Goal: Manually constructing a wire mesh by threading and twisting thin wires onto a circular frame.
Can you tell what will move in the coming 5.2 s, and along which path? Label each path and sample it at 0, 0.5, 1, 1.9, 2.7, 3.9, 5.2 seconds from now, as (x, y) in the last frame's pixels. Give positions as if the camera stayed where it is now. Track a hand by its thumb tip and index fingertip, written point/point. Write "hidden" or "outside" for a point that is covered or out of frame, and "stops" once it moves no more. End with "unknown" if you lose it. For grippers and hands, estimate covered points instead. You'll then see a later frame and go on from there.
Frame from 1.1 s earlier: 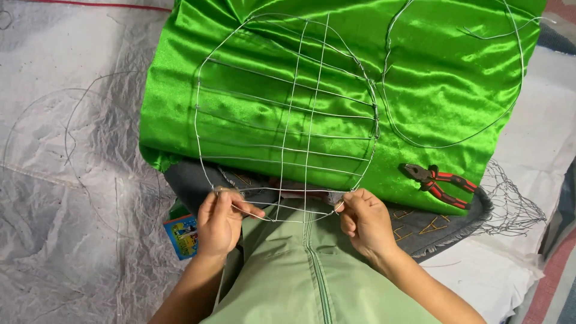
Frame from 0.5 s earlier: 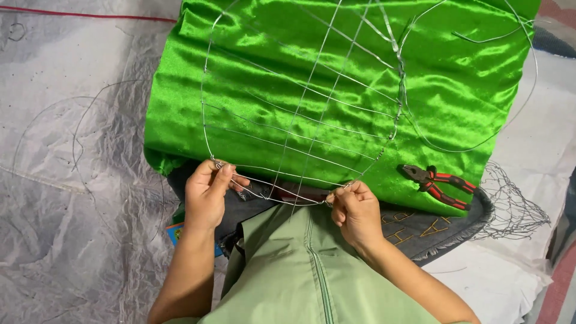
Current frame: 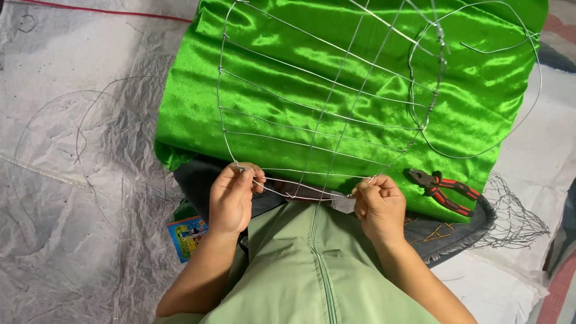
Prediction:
circular wire frame with cross wires: (328, 79) (348, 67) (326, 75) (352, 69) (364, 93) (346, 106) (370, 105)
left hand: (248, 173)/(252, 174) (258, 172)/(275, 177) (248, 169)/(261, 183) (253, 175)/(269, 182) (278, 165)/(291, 178) (270, 159)/(280, 171) (272, 155)/(285, 172)
right hand: (362, 182)/(369, 183) (379, 170)/(384, 167) (370, 174)/(373, 172) (372, 177)/(375, 173) (278, 159)/(281, 156) (293, 149)/(275, 148) (283, 141)/(286, 147)

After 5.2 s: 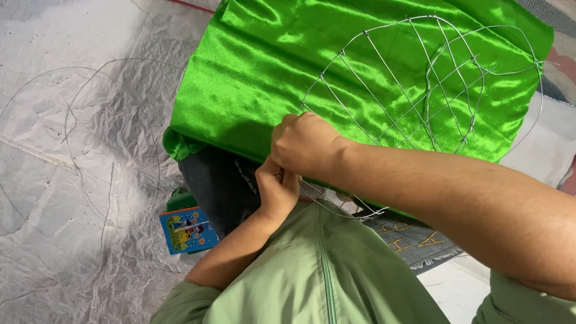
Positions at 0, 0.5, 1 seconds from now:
circular wire frame with cross wires: (387, 115) (389, 120) (373, 111)
left hand: (286, 156)/(298, 173) (290, 152)/(301, 168) (286, 148)/(292, 140)
right hand: (297, 143)/(299, 149) (294, 140)/(300, 144) (320, 132)/(309, 118)

